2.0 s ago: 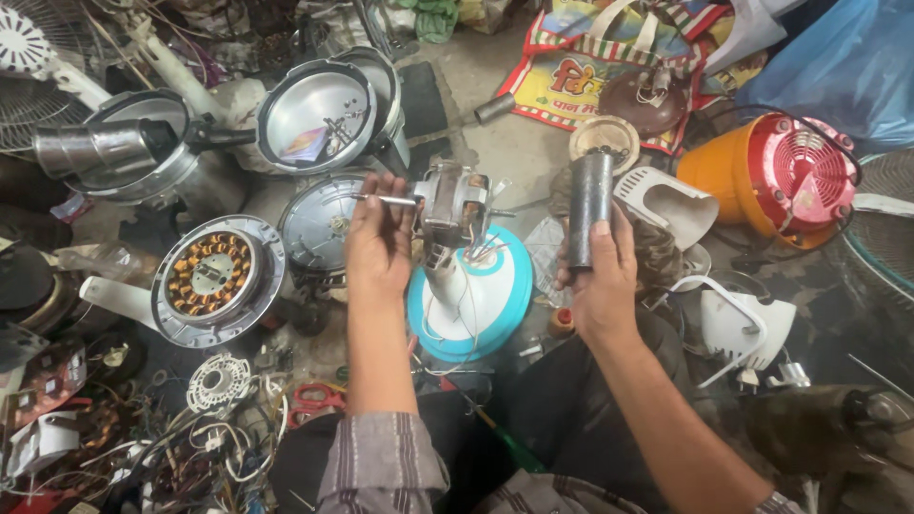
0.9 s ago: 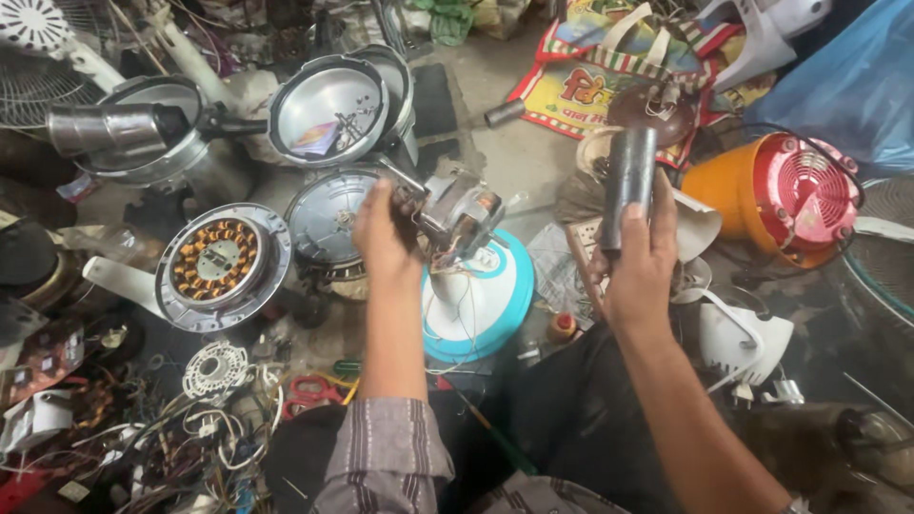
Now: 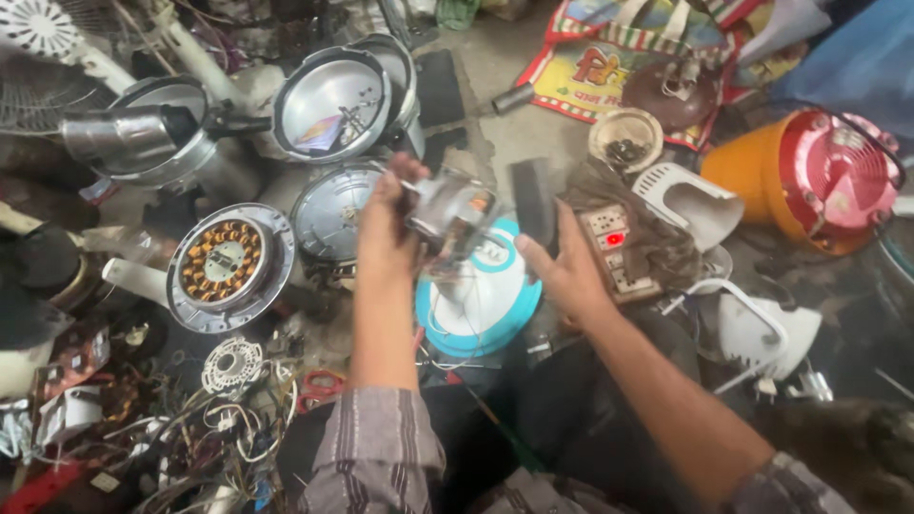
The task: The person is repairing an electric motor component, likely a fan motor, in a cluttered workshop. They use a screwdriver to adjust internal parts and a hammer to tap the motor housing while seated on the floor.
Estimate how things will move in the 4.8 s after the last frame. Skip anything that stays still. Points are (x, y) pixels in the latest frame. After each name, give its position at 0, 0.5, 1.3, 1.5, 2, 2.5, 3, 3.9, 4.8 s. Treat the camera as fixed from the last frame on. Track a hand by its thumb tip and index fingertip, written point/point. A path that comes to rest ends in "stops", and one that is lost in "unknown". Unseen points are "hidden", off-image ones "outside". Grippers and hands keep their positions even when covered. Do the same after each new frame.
table fan motor on white and turquoise stand: (451, 211) (454, 191) (440, 201) (437, 192) (449, 198) (443, 201) (453, 191) stops
thick steel pipe: (533, 211) (590, 246) (557, 259) (555, 260) (537, 202) (504, 239) (544, 259) (491, 326) (609, 290)
left hand: (384, 179)/(398, 166) (376, 181)/(389, 173) (346, 199)/(350, 180) (348, 197)/(354, 187) (351, 199)/(360, 189) (360, 204)/(363, 187) (366, 202)/(369, 190) (370, 209)/(377, 200) (375, 217)/(373, 207)
right hand: (534, 234)/(570, 193) (557, 261)/(571, 243) (524, 277)/(545, 256) (528, 274)/(537, 263) (538, 198)/(527, 205) (518, 252)/(511, 257) (549, 270)/(540, 272) (458, 343)/(474, 312) (591, 307)/(600, 307)

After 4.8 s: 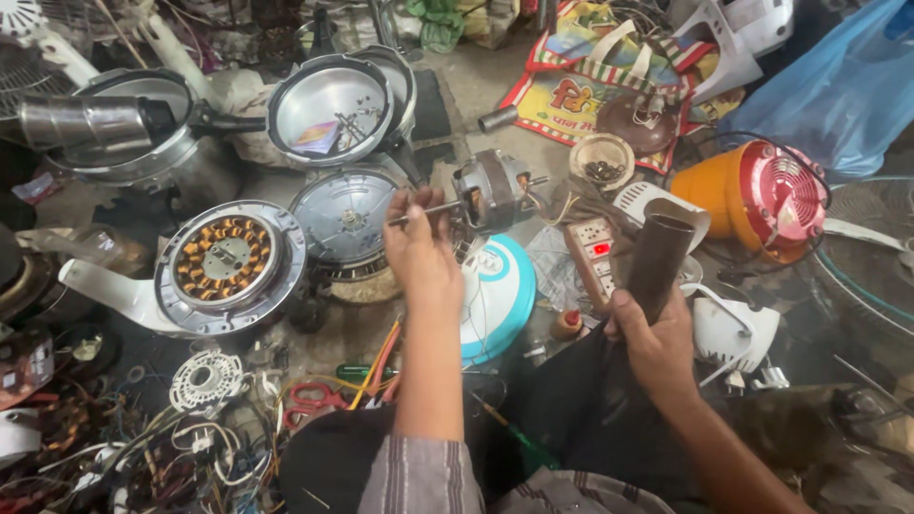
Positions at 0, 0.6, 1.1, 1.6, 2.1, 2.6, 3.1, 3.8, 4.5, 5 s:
table fan motor on white and turquoise stand: (494, 190) (489, 195) (497, 191) (503, 207) (470, 212) stops
thick steel pipe: (653, 271) (572, 352) (538, 409) (505, 465) stops
left hand: (413, 207)/(406, 199) (410, 197)/(411, 182) (521, 207)/(478, 184) (492, 208)/(488, 196) (488, 170)/(483, 164) (479, 179)/(484, 174) stops
right hand: (622, 293)/(626, 294) (556, 392)/(567, 356) (540, 347)/(543, 332) (518, 195)/(510, 178) (558, 238)/(573, 210) (547, 203)/(551, 216) (547, 216)/(554, 218) (551, 216)/(561, 216) (542, 215)/(548, 206) (557, 207)/(557, 204)

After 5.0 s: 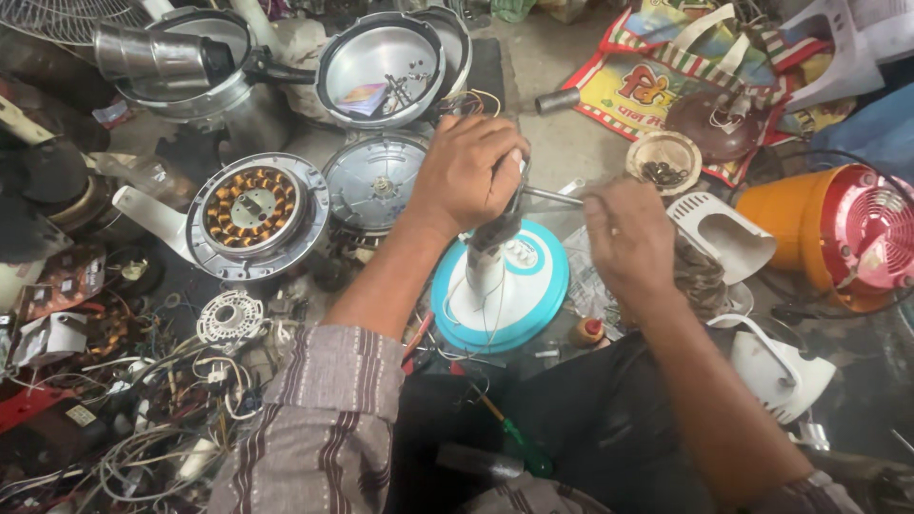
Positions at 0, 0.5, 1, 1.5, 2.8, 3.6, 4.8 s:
table fan motor on white and turquoise stand: (503, 200) (501, 208) (511, 207) (512, 202) (532, 207) (539, 199) (530, 195)
green and yellow screwdriver: (510, 427) (510, 427) (510, 427) (510, 427) (562, 424) (651, 258) (623, 248)
right hand: (594, 204)/(596, 201) (593, 208)/(596, 220) (609, 192)/(615, 181) (628, 175)/(619, 181) (579, 428)/(562, 407) (646, 291)/(658, 250) (652, 268)/(628, 237)

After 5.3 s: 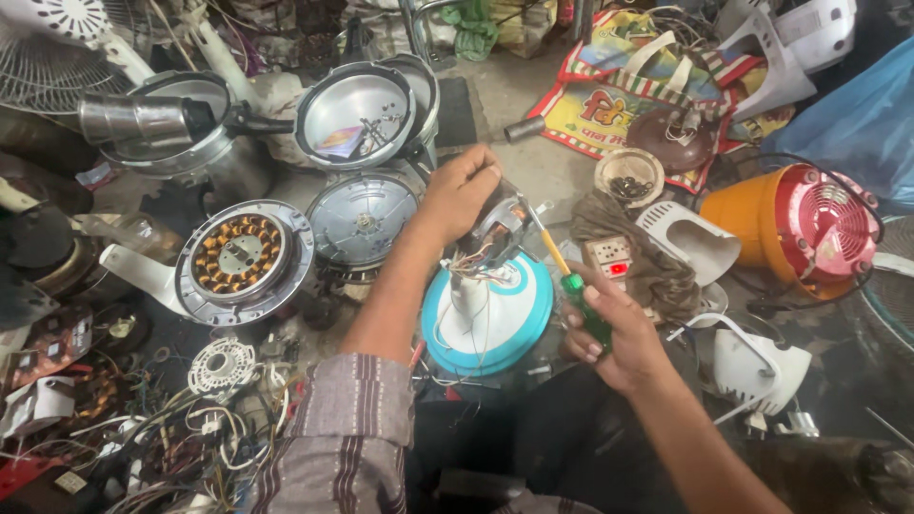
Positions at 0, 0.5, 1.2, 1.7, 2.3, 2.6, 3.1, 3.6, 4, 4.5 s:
table fan motor on white and turquoise stand: (494, 228) (497, 229) (510, 221) (512, 224) (507, 228) (507, 222) (507, 227) (511, 225) (509, 226) (501, 224)
green and yellow screwdriver: (568, 278) (580, 239) (604, 238) (605, 236) (598, 235) (600, 229) (598, 233) (602, 235) (601, 227) (596, 220)
right hand: (595, 294)/(571, 271) (614, 259)/(605, 233) (621, 233)/(617, 255) (621, 240)/(618, 240) (611, 246)/(617, 220) (622, 243)/(626, 214) (623, 242)/(622, 227) (621, 254)/(635, 230) (610, 250)/(628, 232) (615, 246)/(623, 229)

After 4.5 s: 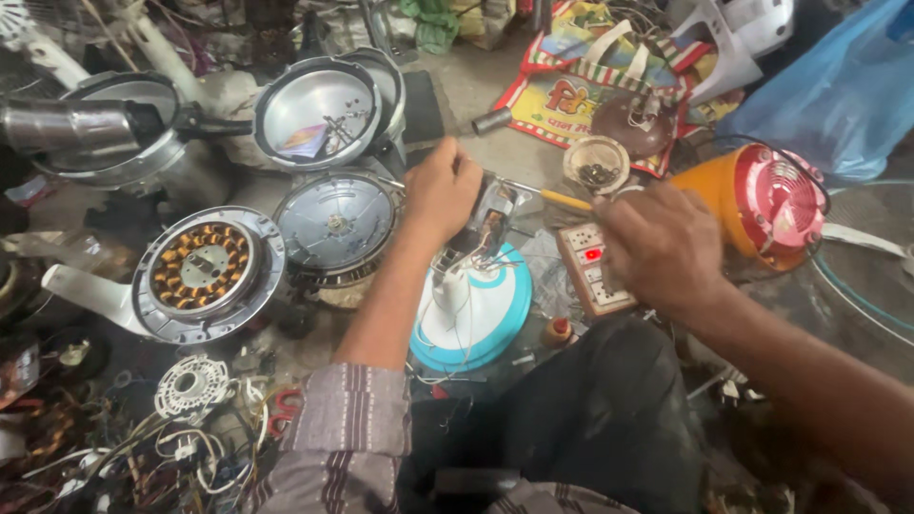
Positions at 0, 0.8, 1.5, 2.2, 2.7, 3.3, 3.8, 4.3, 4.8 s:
table fan motor on white and turquoise stand: (487, 218) (494, 221) (497, 222) (488, 218) (487, 219) (487, 218) (494, 215) (504, 211) (486, 215)
green and yellow screwdriver: (588, 207) (595, 226) (594, 212) (592, 216) (587, 222) (592, 222) (590, 230) (598, 217) (586, 219)
right hand: (602, 234)/(609, 216) (612, 232)/(600, 241) (597, 231)/(604, 202) (600, 229)/(601, 198) (592, 235)/(603, 209) (618, 239)/(611, 236) (606, 239)/(604, 213) (612, 231)/(616, 213) (602, 225)/(603, 204)

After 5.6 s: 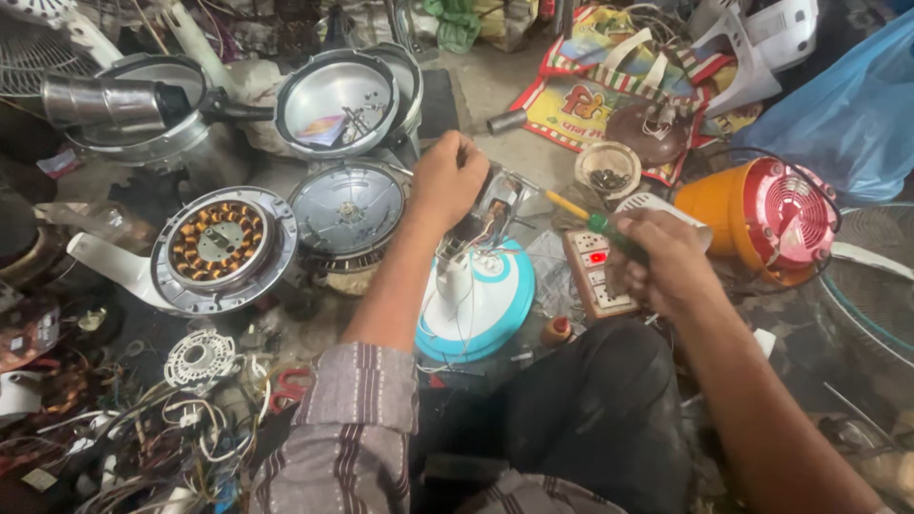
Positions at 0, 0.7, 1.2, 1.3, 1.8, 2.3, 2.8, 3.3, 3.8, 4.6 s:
table fan motor on white and turquoise stand: (490, 207) (485, 212) (489, 214) (489, 215) (493, 213) (494, 213) (490, 213) (491, 212) (491, 214) (514, 198)
left hand: (479, 154)/(470, 155) (476, 154)/(467, 160) (481, 156)/(472, 160) (480, 158)/(470, 162) (479, 157)/(471, 161) (482, 152)/(472, 161) (481, 152)/(470, 162) (483, 151)/(470, 161) (485, 152)/(471, 161) (523, 188)/(516, 180)
right hand: (627, 222)/(617, 233) (629, 235)/(618, 235) (597, 240)/(610, 221) (596, 236)/(610, 228) (601, 222)/(615, 206) (602, 229)/(613, 207) (605, 228)/(614, 209) (596, 236)/(608, 225) (604, 227)/(613, 233) (603, 241)/(600, 220)

